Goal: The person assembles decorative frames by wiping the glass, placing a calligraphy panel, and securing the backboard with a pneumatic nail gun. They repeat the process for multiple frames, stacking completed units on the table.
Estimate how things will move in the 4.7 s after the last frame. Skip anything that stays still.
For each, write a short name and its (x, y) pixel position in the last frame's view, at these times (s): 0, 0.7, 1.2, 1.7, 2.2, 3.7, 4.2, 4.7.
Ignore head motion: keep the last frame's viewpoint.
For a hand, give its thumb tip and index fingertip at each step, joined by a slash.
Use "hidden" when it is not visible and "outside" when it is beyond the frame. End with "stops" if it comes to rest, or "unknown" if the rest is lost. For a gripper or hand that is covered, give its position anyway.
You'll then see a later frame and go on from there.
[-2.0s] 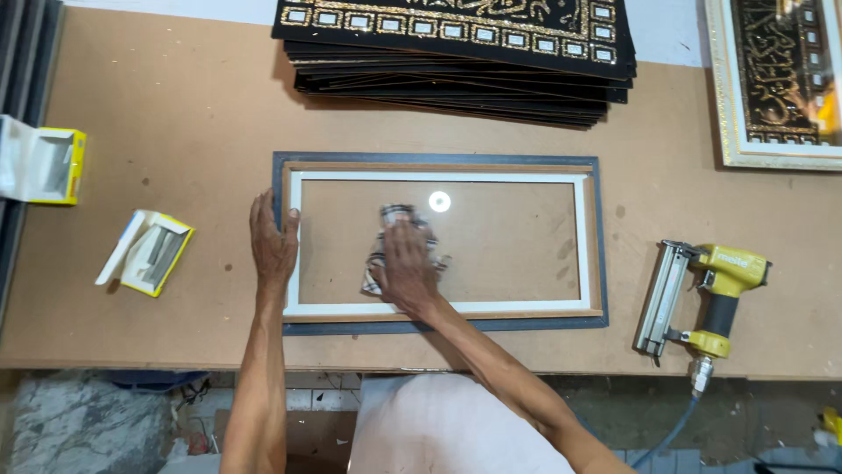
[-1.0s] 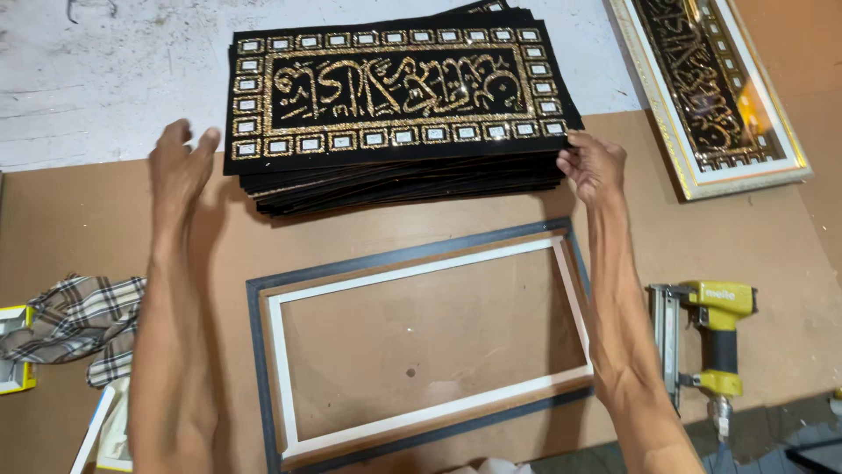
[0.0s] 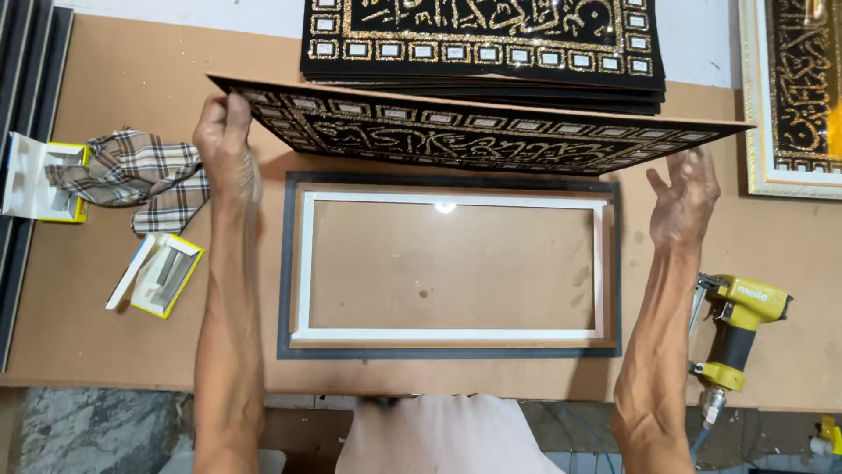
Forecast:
black and gold calligraphy panel with board back: (467, 132) (433, 258) (434, 278) (445, 265) (451, 270) (443, 272) stops
left hand: (236, 94)/(246, 114) (282, 277)/(267, 243) (311, 298)/(287, 277) (314, 299)/(290, 275) (308, 311)/(282, 285) (337, 235)/(321, 197) (336, 214)/(330, 196) (339, 211)/(332, 194)
right hand: (690, 161)/(690, 138) (629, 272)/(625, 244) (610, 290)/(617, 265) (612, 286)/(615, 261) (598, 305)/(617, 266) (588, 260)/(613, 217) (603, 235)/(615, 200) (603, 233)/(614, 200)

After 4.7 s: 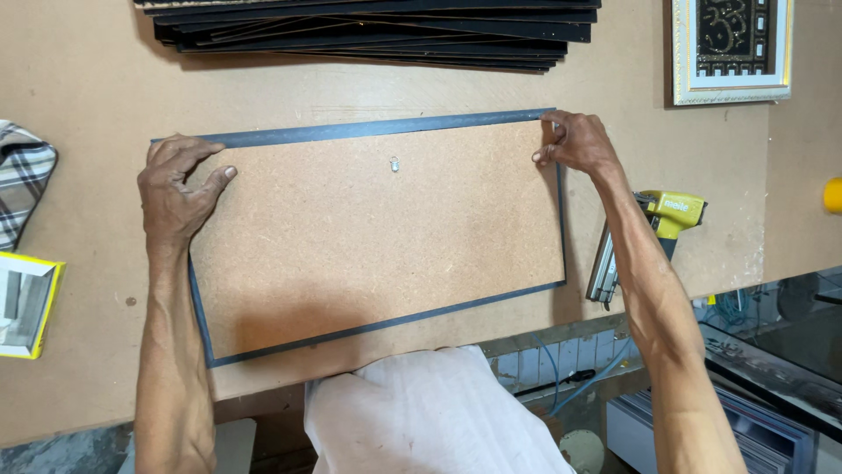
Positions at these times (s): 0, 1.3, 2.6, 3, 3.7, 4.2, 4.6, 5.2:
rectangular picture frame with glass: (375, 226) (371, 224) (355, 231) (359, 232) (362, 236) (370, 240) (369, 239) (351, 241)
black and gold calligraphy panel with board back: (375, 229) (371, 224) (355, 231) (359, 232) (362, 236) (370, 240) (369, 239) (351, 241)
yellow pneumatic nail gun: (651, 237) (651, 237) (652, 256) (613, 304) (624, 292) (611, 217) (612, 216) (659, 299)
left hand: (236, 175)/(221, 155) (307, 252)/(241, 218) (542, 167)/(515, 121) (545, 169)/(517, 122) (545, 161)/(519, 123) (528, 156)/(549, 154) (531, 158)/(546, 153) (548, 171)/(540, 126)
right hand: (537, 158)/(545, 120) (540, 212)/(550, 206) (642, 296)/(640, 273) (629, 332)/(624, 292) (640, 317)/(631, 285) (630, 246)/(626, 213) (636, 245)/(627, 211) (654, 320)/(632, 288)

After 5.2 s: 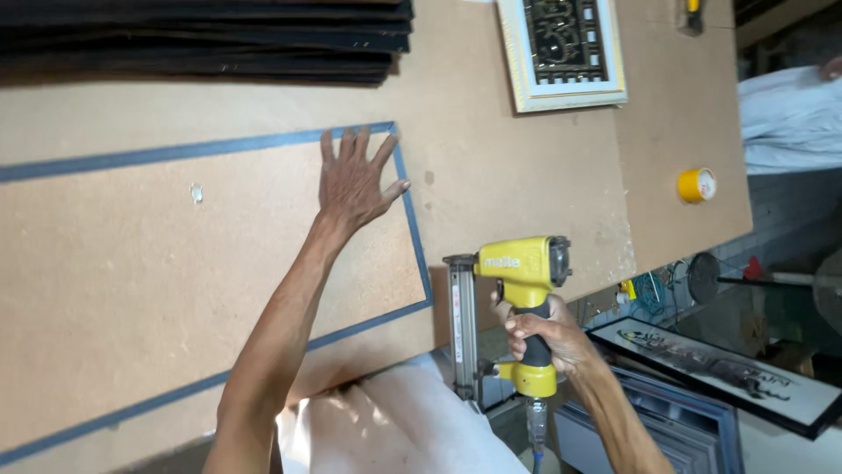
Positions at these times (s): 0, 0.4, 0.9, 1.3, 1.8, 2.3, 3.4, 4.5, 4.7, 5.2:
rectangular picture frame with glass: (184, 283) (255, 239) (215, 255) (215, 274) (205, 283) (193, 275) (183, 272) (137, 282) (137, 280) (76, 284)
black and gold calligraphy panel with board back: (184, 283) (255, 239) (215, 255) (215, 274) (205, 283) (193, 275) (183, 272) (137, 282) (137, 280) (76, 284)
yellow pneumatic nail gun: (513, 305) (463, 392) (419, 307) (413, 196) (422, 189) (413, 188) (307, 196) (78, 191) (84, 189) (41, 216)
left hand: (408, 187)/(393, 141) (190, 168)/(160, 143) (56, 195)/(30, 182) (8, 201)/outside (37, 210)/(29, 214) (45, 204)/(29, 210) (90, 248)/(23, 210) (117, 229)/(57, 185) (120, 225)/(58, 182) (43, 267)/outside
right hand: (515, 328)/(497, 297) (451, 413)/(451, 366) (421, 327)/(418, 293) (409, 208)/(404, 182) (423, 208)/(418, 182) (418, 213)/(414, 190) (323, 231)/(317, 202) (117, 240)/(117, 203) (125, 243)/(122, 205) (93, 262)/(81, 224)

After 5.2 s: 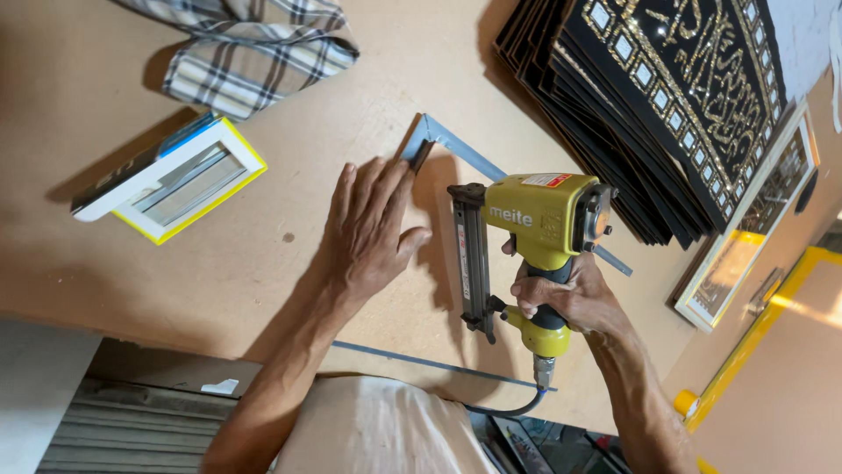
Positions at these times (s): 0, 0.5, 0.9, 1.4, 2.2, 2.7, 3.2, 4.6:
rectangular picture frame with glass: (454, 270) (464, 270) (464, 270) (456, 273) (455, 274) (472, 289) (467, 291) (475, 270)
black and gold calligraphy panel with board back: (454, 270) (464, 270) (464, 270) (461, 275) (460, 276) (472, 289) (467, 291) (475, 270)
yellow pneumatic nail gun: (531, 257) (507, 239) (503, 265) (460, 320) (461, 320) (461, 366) (465, 379) (563, 449)
left hand: (432, 235)/(408, 170) (407, 243)/(397, 200) (388, 275)/(376, 230) (360, 302)/(352, 281) (360, 298)/(355, 290) (349, 310)/(357, 301) (346, 307)/(362, 301) (474, 360)/(492, 340)
right hand: (520, 296)/(510, 252) (498, 280)/(486, 241) (496, 308)/(483, 265) (451, 364)/(441, 322) (457, 365)/(444, 322) (455, 411)/(446, 374) (458, 428)/(452, 387) (550, 472)/(549, 442)

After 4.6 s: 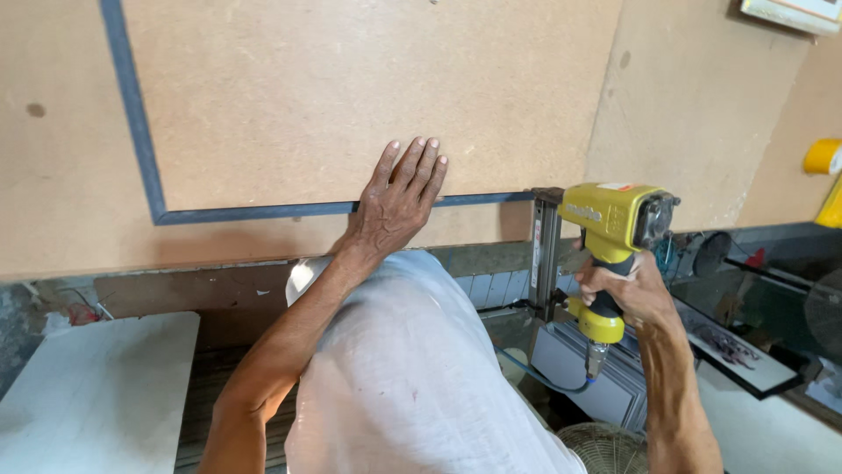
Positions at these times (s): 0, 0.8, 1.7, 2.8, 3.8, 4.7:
rectangular picture frame with glass: (375, 79) (386, 82) (396, 89) (428, 95) (403, 82) (729, 66)
black and gold calligraphy panel with board back: (375, 79) (362, 83) (367, 82) (360, 83) (366, 60) (655, 45)
yellow pneumatic nail gun: (599, 253) (613, 255) (589, 251) (647, 224) (650, 171) (650, 171)
left hand: (434, 192)/(443, 158) (445, 194)/(464, 175) (402, 194)/(395, 166) (493, 199)/(517, 152) outside/(49, 0) outside
right hand: (585, 283)/(578, 251) (596, 288)/(588, 253) (576, 288)/(564, 247) (641, 241)/(628, 214) (591, 51)/(573, 53) (605, 255)/(604, 252)

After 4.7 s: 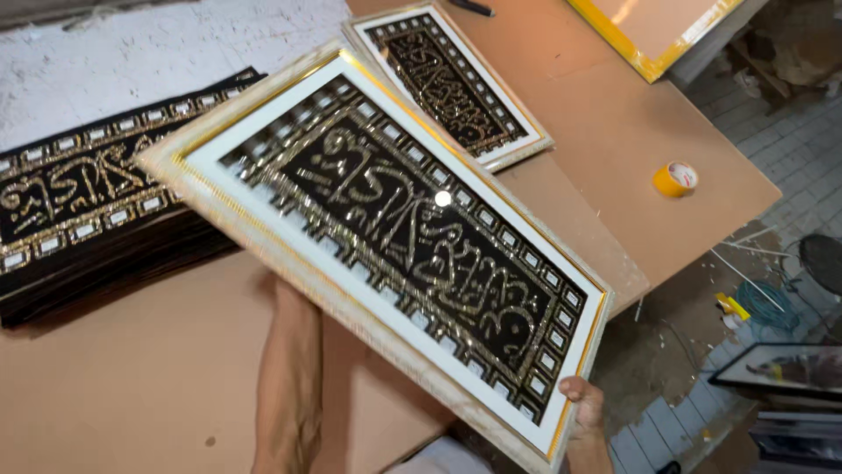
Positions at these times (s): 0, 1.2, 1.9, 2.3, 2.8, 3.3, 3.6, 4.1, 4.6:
plaid wiping cloth: outside outside outside outside outside outside outside (230, 427) (331, 373)
rectangular picture frame with glass: (410, 244) (441, 87) hidden hidden hidden (191, 224) stops
black and gold calligraphy panel with board back: (414, 240) (424, 78) hidden hidden hidden hidden (422, 176) stops
rectangular picture frame with glass: hidden hidden hidden hidden hidden (223, 364) (288, 352) (217, 406) (250, 397)
left hand: (265, 185)/(313, 161) outside unknown
right hand: (563, 384)/(560, 381) (445, 179)/(456, 156) unknown

